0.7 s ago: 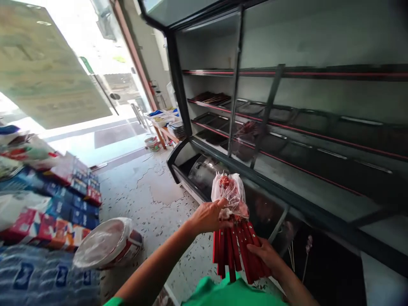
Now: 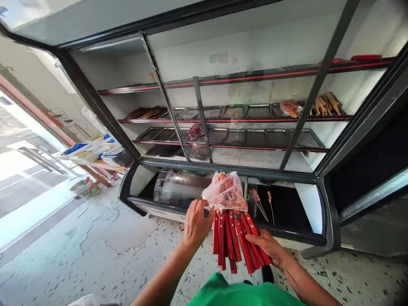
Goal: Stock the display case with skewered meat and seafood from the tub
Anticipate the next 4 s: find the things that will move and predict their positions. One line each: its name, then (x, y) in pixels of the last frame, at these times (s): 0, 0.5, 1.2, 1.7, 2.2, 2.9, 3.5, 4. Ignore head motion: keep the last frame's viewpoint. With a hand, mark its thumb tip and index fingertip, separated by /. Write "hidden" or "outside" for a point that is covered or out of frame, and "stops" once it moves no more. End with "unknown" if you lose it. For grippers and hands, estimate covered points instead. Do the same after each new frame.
bundle of red-handled meat skewers: (233, 226) (238, 227) (237, 224) (236, 235) (242, 222) (248, 228) (241, 237) (254, 230)
clear plastic bag: (225, 192) (223, 198) (213, 202) (217, 199) (221, 196) (223, 201) (196, 190) hidden
left hand: (212, 207)/(211, 202) (219, 208)/(220, 209) (190, 215)/(186, 205) unknown
right hand: (246, 235)/(241, 234) (250, 235)/(244, 233) (249, 227)/(244, 230) (250, 233)/(242, 235) (256, 223)/(252, 225) (262, 225)/(255, 230) (262, 235)/(256, 239) (276, 235)/(270, 236)

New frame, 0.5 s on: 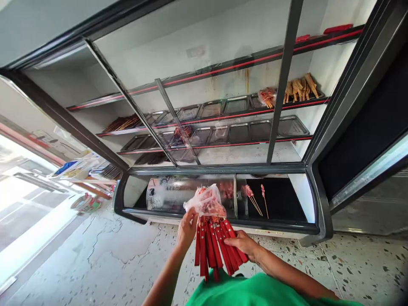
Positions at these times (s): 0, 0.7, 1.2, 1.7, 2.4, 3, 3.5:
bundle of red-handled meat skewers: (214, 234) (212, 231) (209, 244) (218, 228) (219, 236) (210, 248) (229, 236)
clear plastic bag: (206, 201) (196, 207) (200, 203) (204, 200) (196, 209) (175, 198) hidden
left hand: (197, 215)/(199, 216) (163, 228)/(160, 218) unknown
right hand: (224, 242)/(220, 239) (223, 233)/(221, 236) (222, 241)/(217, 242) (229, 228)/(230, 230) (231, 233)/(228, 236) (229, 245)/(227, 247) (248, 241)/(246, 240)

